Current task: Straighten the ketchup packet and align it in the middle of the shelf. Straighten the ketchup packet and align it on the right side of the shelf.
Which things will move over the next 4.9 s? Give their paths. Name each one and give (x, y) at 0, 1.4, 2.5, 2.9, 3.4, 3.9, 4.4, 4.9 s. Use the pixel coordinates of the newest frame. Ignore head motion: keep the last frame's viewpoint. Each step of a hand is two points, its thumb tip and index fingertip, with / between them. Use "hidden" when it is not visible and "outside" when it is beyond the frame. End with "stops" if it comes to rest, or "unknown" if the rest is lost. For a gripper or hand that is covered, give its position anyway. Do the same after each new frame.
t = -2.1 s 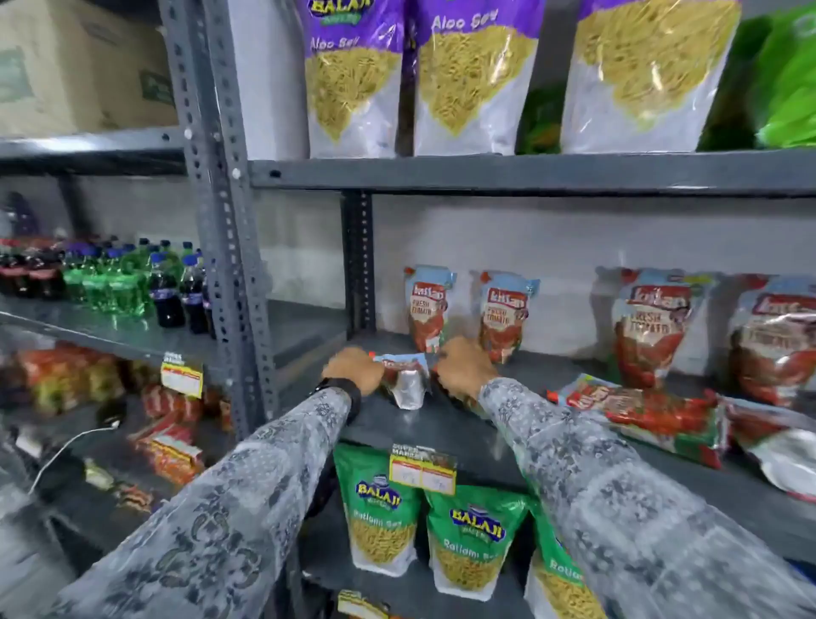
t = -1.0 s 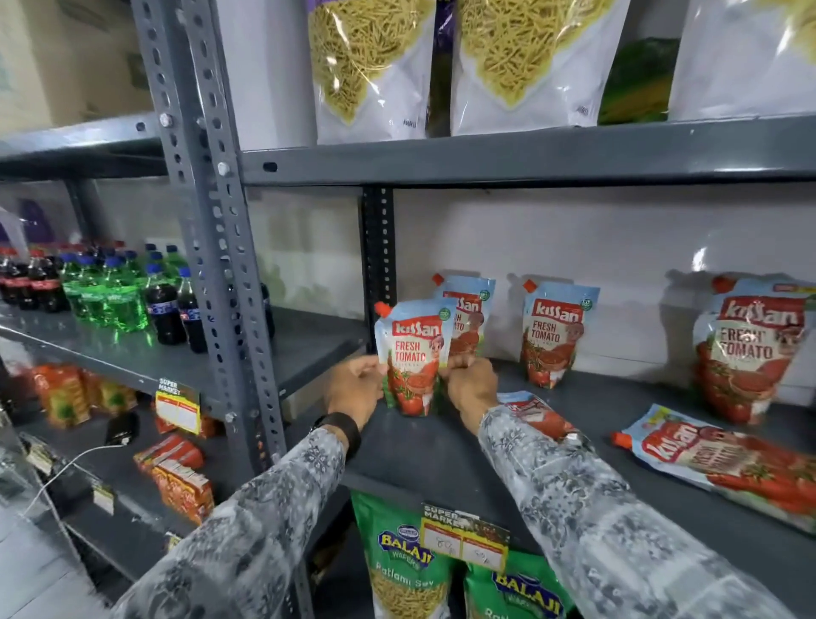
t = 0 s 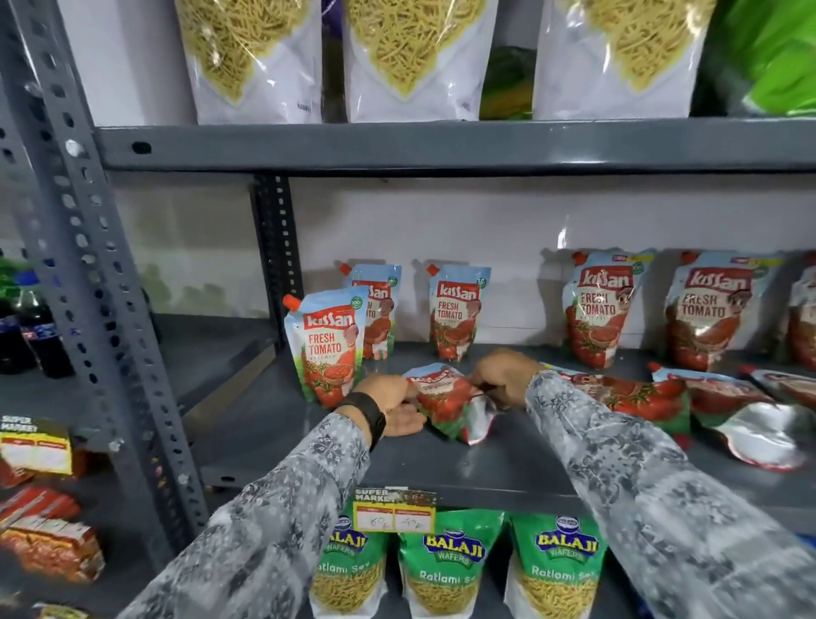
small Kissan ketchup pouch: (449, 401) (436, 351) stops
large Kissan ketchup pouch: (627, 402) (607, 401) (585, 347) stops
large Kissan ketchup pouch: (737, 415) (737, 415) (737, 415) (737, 415) (739, 417) (741, 408) (756, 356) (748, 356)
left hand: (420, 395)/(419, 399) (590, 402)/(577, 404) (580, 371)/(549, 338) (586, 367)/(563, 339) (735, 379)/(693, 400) (754, 399)/(741, 394) (746, 383)/(736, 337) (751, 372)/(729, 344)
right hand: (474, 385)/(462, 386) (607, 371)/(606, 370) (621, 364)/(634, 348) (676, 375)/(688, 344) (776, 372)/(785, 390) (756, 390)/(748, 367) (758, 376)/(779, 344) outside

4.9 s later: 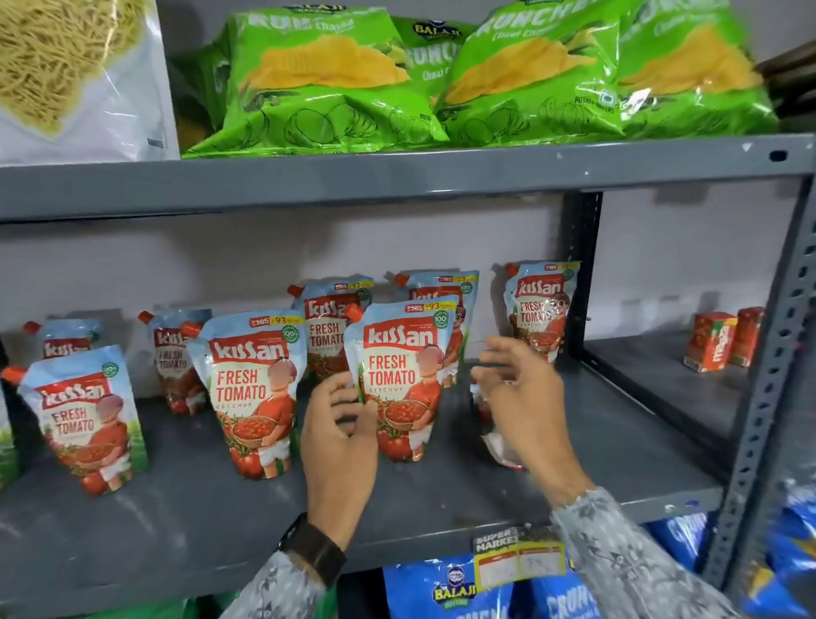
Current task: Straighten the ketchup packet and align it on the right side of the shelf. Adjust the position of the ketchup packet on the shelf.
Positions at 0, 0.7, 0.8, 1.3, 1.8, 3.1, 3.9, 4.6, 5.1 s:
large Kissan ketchup pouch: (251, 393) (251, 393) (251, 393) (251, 393) (251, 393) (251, 393) (251, 393) (254, 392) (295, 386)
large Kissan ketchup pouch: (400, 378) (400, 378) (400, 378) (400, 378) (400, 378) (397, 377) (467, 369) (488, 372) (488, 372)
large Kissan ketchup pouch: (495, 434) (535, 422) (540, 416) (582, 353) (579, 357) (606, 358) stops
left hand: (374, 401)/(354, 375) (509, 404)/(516, 403) (521, 397)/(524, 392) (578, 393)/(543, 355) (567, 407)/(544, 368) (391, 415)/(342, 367) (463, 410)/(451, 373) (239, 423)/(200, 393) (290, 437)/(284, 393)
right hand: (481, 372)/(482, 339) (557, 419)/(550, 416) (564, 415)/(556, 409) (600, 384)/(616, 352) (583, 395)/(590, 364) (410, 430)/(431, 373) (476, 414)/(482, 375) (277, 450)/(310, 394) (309, 434)/(321, 392)

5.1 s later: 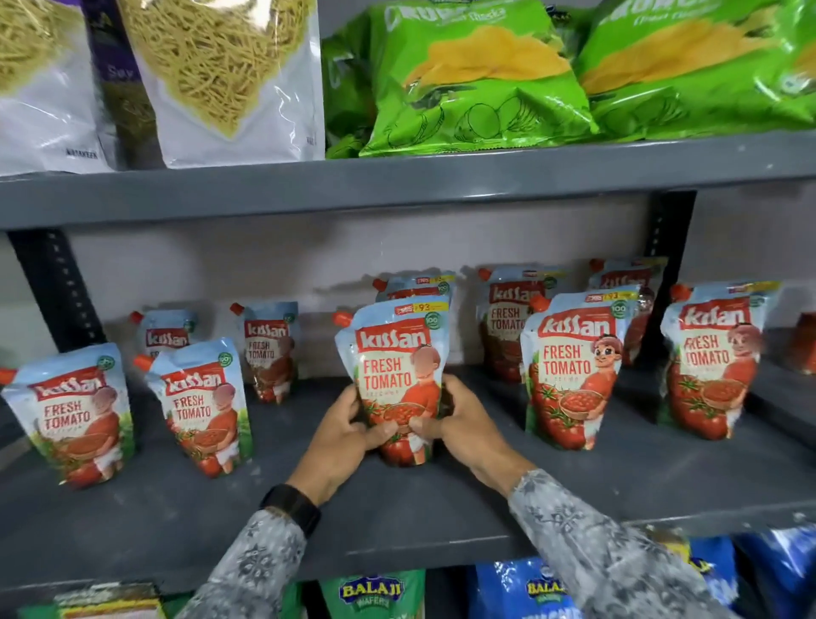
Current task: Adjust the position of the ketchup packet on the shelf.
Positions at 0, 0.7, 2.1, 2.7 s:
small Kissan ketchup pouch: (74, 416) (74, 416) (74, 416) (103, 414)
large Kissan ketchup pouch: (396, 379) (438, 380) (413, 385) (413, 385)
left hand: (396, 430)/(385, 386) (421, 437)/(395, 394) (142, 464)/(147, 428) (50, 452)/(62, 423)
right hand: (412, 427)/(418, 386) (457, 425)/(478, 400) (247, 441)/(265, 426) (88, 456)/(119, 417)

